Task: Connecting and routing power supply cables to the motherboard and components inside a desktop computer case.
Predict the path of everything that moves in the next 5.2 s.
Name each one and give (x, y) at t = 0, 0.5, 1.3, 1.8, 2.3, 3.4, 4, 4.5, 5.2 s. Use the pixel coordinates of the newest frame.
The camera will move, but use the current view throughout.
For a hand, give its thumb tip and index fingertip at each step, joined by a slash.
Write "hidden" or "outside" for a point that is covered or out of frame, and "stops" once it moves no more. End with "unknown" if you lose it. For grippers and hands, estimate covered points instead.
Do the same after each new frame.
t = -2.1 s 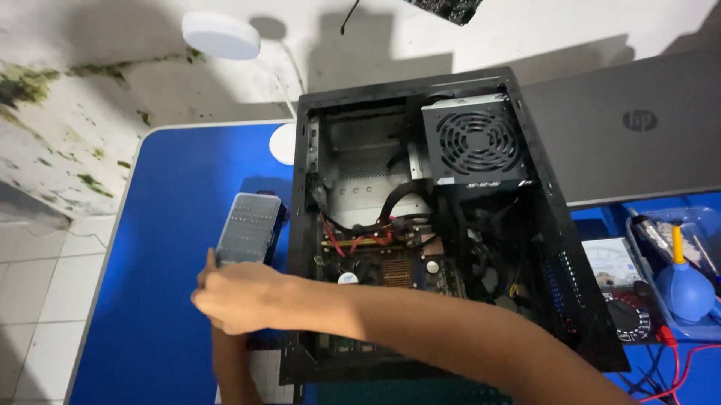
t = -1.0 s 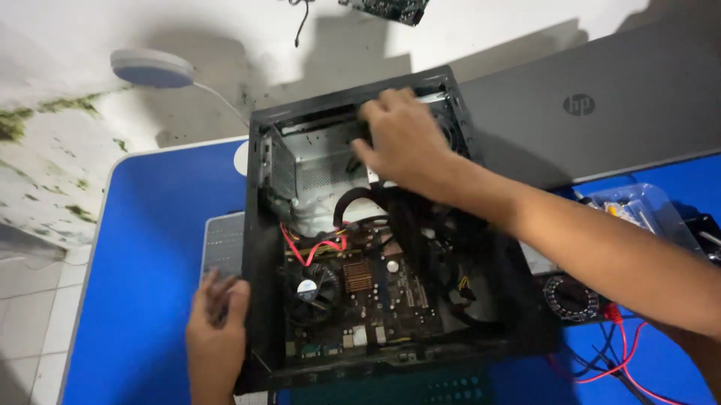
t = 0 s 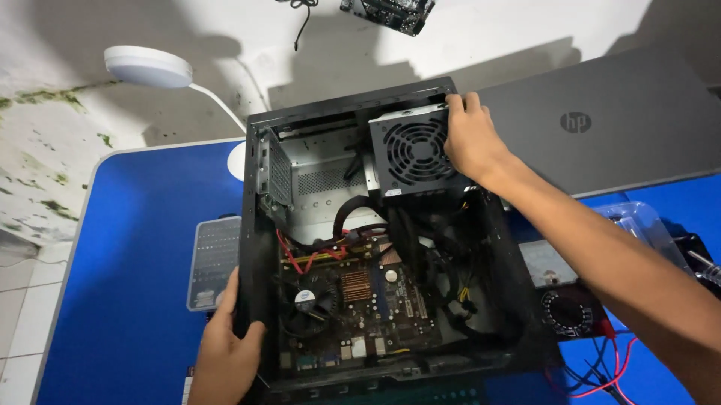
bundle of black power cables: (424, 236) (424, 236) (446, 225) (454, 232) (443, 235) (421, 240) (417, 233) stops
left hand: (260, 316)/(236, 264) (265, 296)/(218, 257) (453, 241)/(447, 221) (434, 227)/(437, 206) (426, 230)/(438, 230) (420, 253)/(409, 260) (427, 251)/(412, 257) (422, 248)/(411, 251) (415, 248)/(399, 248)
right hand: (462, 135)/(451, 99) (445, 126)/(450, 107) (431, 168)/(430, 167) (446, 165)/(443, 167) (441, 248)/(420, 223) (420, 253)/(411, 243) (417, 294)/(425, 292) (426, 288)/(435, 279) (429, 285)/(436, 282)

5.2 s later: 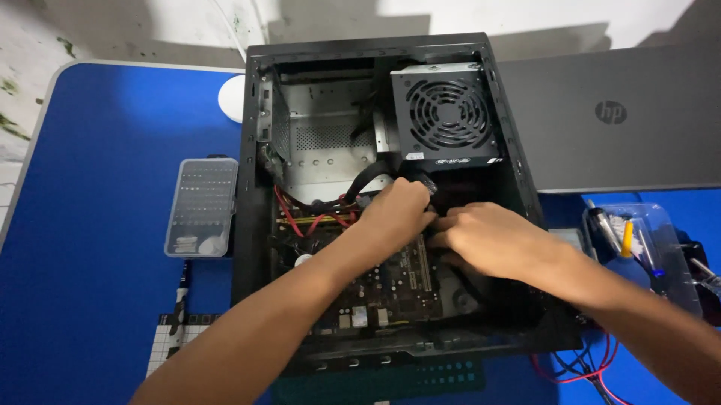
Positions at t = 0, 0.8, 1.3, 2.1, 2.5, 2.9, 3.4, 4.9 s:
bundle of black power cables: (431, 200) (439, 210) (440, 210) (435, 208) (439, 216) (438, 214) (437, 205) (443, 206)
left hand: (429, 217)/(412, 216) (434, 215)/(415, 214) (432, 219)/(412, 215) (414, 201)/(396, 197) (413, 224)/(401, 210) (429, 218)/(406, 212) (428, 214)/(409, 208) (436, 203)/(406, 209)
right hand: (444, 257)/(450, 254) (459, 255)/(464, 240) (505, 265)/(504, 266) (462, 237)/(453, 200) (465, 253)/(469, 242) (458, 258)/(441, 230) (425, 246)/(420, 253) (458, 248)/(455, 256)

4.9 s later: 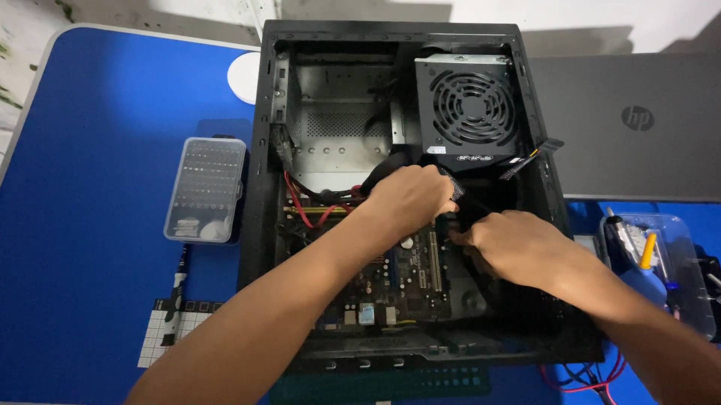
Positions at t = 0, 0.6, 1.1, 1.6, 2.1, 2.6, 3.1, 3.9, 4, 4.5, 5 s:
bundle of black power cables: (462, 205) (453, 199) (442, 189) (439, 187) (434, 191) (439, 190) (442, 187) (440, 191) (443, 189) (442, 193) (436, 201)
left hand: (453, 202)/(422, 206) (436, 180)/(429, 182) (426, 160)/(412, 157) (388, 180)/(400, 182) (380, 189)/(381, 194) (366, 198)/(364, 192) (349, 199)/(343, 193) (356, 196)/(340, 194) (359, 192)/(346, 184) (418, 212)/(426, 214) (420, 223)/(438, 215)
right hand: (476, 250)/(471, 258) (468, 268)/(475, 271) (458, 289)/(454, 263) (452, 292)/(443, 263) (452, 202)/(449, 203) (469, 222)/(457, 222) (468, 220)/(454, 221) (426, 246)/(421, 238) (424, 239)/(423, 233) (435, 217)/(450, 212) (431, 228)/(438, 221)

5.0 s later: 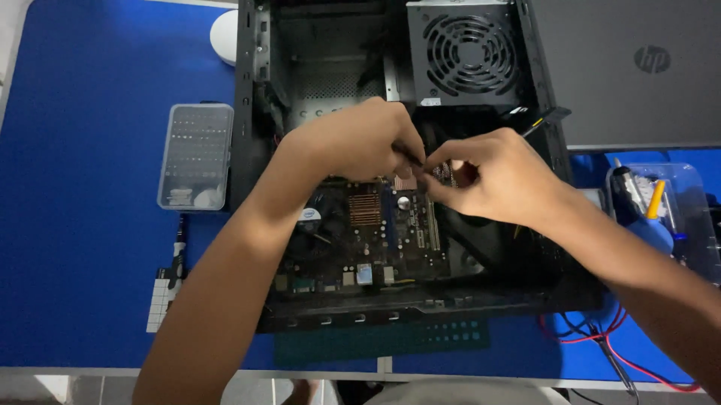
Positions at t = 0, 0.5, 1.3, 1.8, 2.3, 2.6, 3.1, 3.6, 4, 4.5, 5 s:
bundle of black power cables: (428, 152) (432, 155) (444, 161) (445, 156) (447, 156) (447, 156) (443, 156) (444, 153) stops
left hand: (413, 176)/(432, 167) (406, 179)/(424, 171) (425, 198)/(422, 188) (432, 205)/(447, 206) (427, 203)/(443, 213) (424, 202)/(443, 212) (427, 206)/(431, 202) (432, 202)/(437, 195) (429, 202)/(428, 195) (434, 211)/(430, 206) (432, 221)/(435, 206)
right hand: (424, 181)/(431, 173) (458, 190)/(444, 191) (458, 192)/(460, 195) (460, 200)/(457, 192) (458, 201)/(446, 203) (456, 202)/(445, 196) (464, 193)/(455, 187) (464, 197)/(455, 187) (459, 203)/(453, 191) (464, 204)/(460, 196) (471, 200)/(475, 203)

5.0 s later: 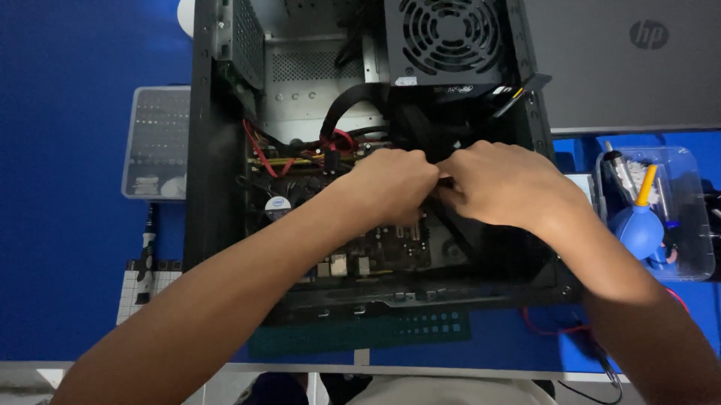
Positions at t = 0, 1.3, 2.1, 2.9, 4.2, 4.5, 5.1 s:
left hand: (411, 211)/(414, 194) (413, 204)/(418, 195) (398, 182)/(394, 180) (377, 139)/(376, 147) (403, 164)/(404, 166) (403, 166)/(401, 165) (390, 173)/(393, 171)
right hand: (446, 189)/(452, 191) (443, 194)/(436, 183) (443, 178)/(434, 183) (449, 169)/(439, 174) (456, 168)/(453, 178) (462, 170)/(449, 178) (456, 174)/(437, 176)

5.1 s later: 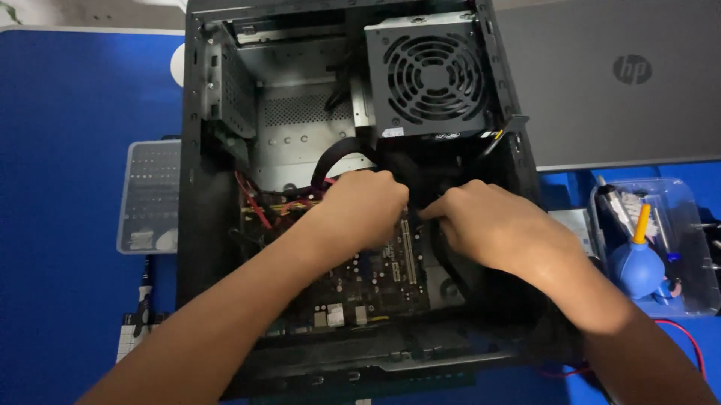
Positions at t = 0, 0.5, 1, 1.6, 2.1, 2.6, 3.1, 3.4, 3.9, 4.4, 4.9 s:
left hand: (381, 217)/(385, 214) (376, 213)/(373, 216) (386, 210)/(380, 217) (389, 210)/(381, 220) (396, 218)/(393, 225) (390, 215)/(387, 222) (380, 222)/(378, 220) (372, 216)/(369, 218) (378, 191)/(376, 192) (378, 143)/(377, 138) (300, 211)/(291, 227)
right hand: (444, 225)/(427, 223) (443, 222)/(428, 220) (443, 223)/(426, 225) (444, 223)/(428, 226) (447, 223)/(430, 230) (449, 224)/(426, 228) (446, 224)/(423, 227) (440, 236)/(410, 240) (440, 201)/(406, 193) (432, 275)/(460, 274) (445, 283)/(460, 273)

